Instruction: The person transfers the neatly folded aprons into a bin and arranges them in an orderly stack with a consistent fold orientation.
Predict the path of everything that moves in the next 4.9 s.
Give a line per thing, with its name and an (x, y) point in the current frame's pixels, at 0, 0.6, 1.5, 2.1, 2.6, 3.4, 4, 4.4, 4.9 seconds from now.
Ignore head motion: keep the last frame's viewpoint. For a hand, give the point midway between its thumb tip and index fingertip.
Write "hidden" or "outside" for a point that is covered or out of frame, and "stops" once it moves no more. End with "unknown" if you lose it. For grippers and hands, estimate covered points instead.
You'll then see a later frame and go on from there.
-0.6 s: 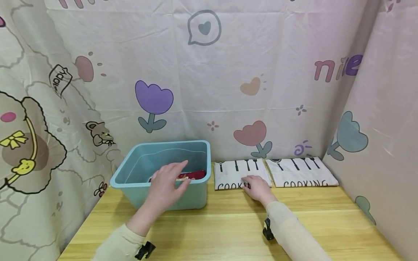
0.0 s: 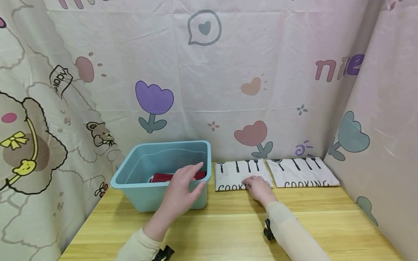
folded white apron with COOKING print: (242, 175) (245, 181) (249, 195) (253, 202) stops
left hand: (201, 176) (216, 180) (221, 189) (219, 197) stops
right hand: (242, 186) (244, 195) (249, 212) (253, 218) (254, 208) (277, 194) stops

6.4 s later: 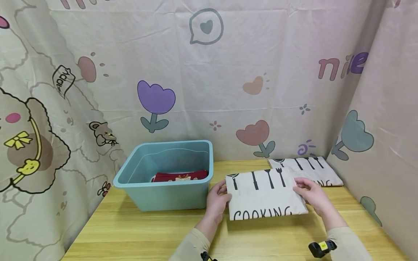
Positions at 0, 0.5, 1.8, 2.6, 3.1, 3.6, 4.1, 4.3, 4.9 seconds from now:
folded white apron with COOKING print: (264, 194) (268, 188) (269, 172) (251, 163) (238, 158) (227, 156) (212, 154) (207, 153) (188, 153)
left hand: (225, 190) (228, 184) (226, 163) (207, 154) (194, 151) (183, 149) (167, 147) (162, 146) (145, 146)
right hand: (292, 186) (298, 181) (302, 165) (285, 157) (272, 153) (261, 151) (245, 147) (240, 146) (221, 145)

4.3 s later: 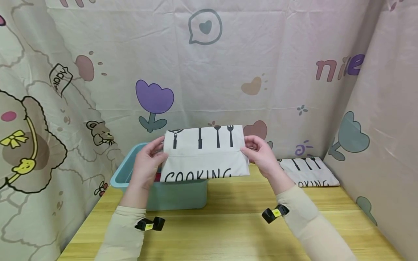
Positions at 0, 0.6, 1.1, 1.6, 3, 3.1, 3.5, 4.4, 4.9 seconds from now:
folded white apron with COOKING print: (205, 153) (186, 153) (175, 154) (168, 157) (176, 177) stops
left hand: (160, 146) (143, 145) (133, 147) (129, 151) (128, 153) (131, 153) (140, 155) (156, 166) (165, 171)
right hand: (238, 146) (219, 145) (206, 146) (199, 148) (201, 148) (201, 150) (208, 155) (230, 169) (252, 174)

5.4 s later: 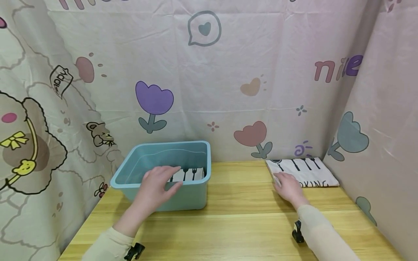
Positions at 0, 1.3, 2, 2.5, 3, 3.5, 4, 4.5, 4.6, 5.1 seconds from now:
folded white apron with COOKING print: (302, 173) (297, 177) (283, 185) (273, 191) (266, 197) (262, 200) stops
left hand: (176, 177) (213, 187) (228, 194) (226, 195) (221, 194) stops
right hand: (272, 180) (274, 190) (259, 201) (248, 208) (239, 214) (237, 212) (261, 195) (279, 190) (282, 190) (288, 192)

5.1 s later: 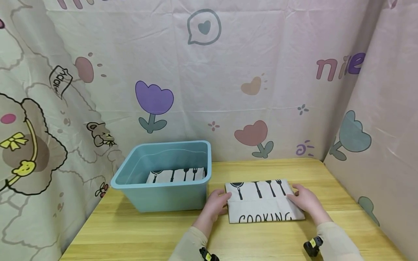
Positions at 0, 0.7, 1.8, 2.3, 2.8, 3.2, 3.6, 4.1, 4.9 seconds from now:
folded white apron with COOKING print: (263, 200) (263, 200) (265, 199) (268, 190) (271, 182) (271, 173) (260, 164) (242, 156) (214, 155)
left hand: (224, 193) (223, 194) (225, 192) (227, 182) (228, 173) (226, 161) (216, 152) (196, 145) (168, 146)
right hand: (289, 191) (291, 194) (293, 189) (297, 180) (302, 172) (303, 163) (295, 155) (279, 147) (250, 146)

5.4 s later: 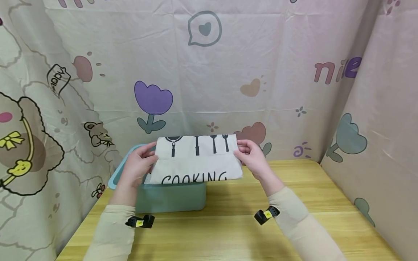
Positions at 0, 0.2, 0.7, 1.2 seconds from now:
folded white apron with COOKING print: (197, 158) (190, 158) (179, 157) hidden
left hand: (151, 149) (145, 149) (134, 149) unknown
right hand: (232, 148) (225, 148) (213, 147) unknown

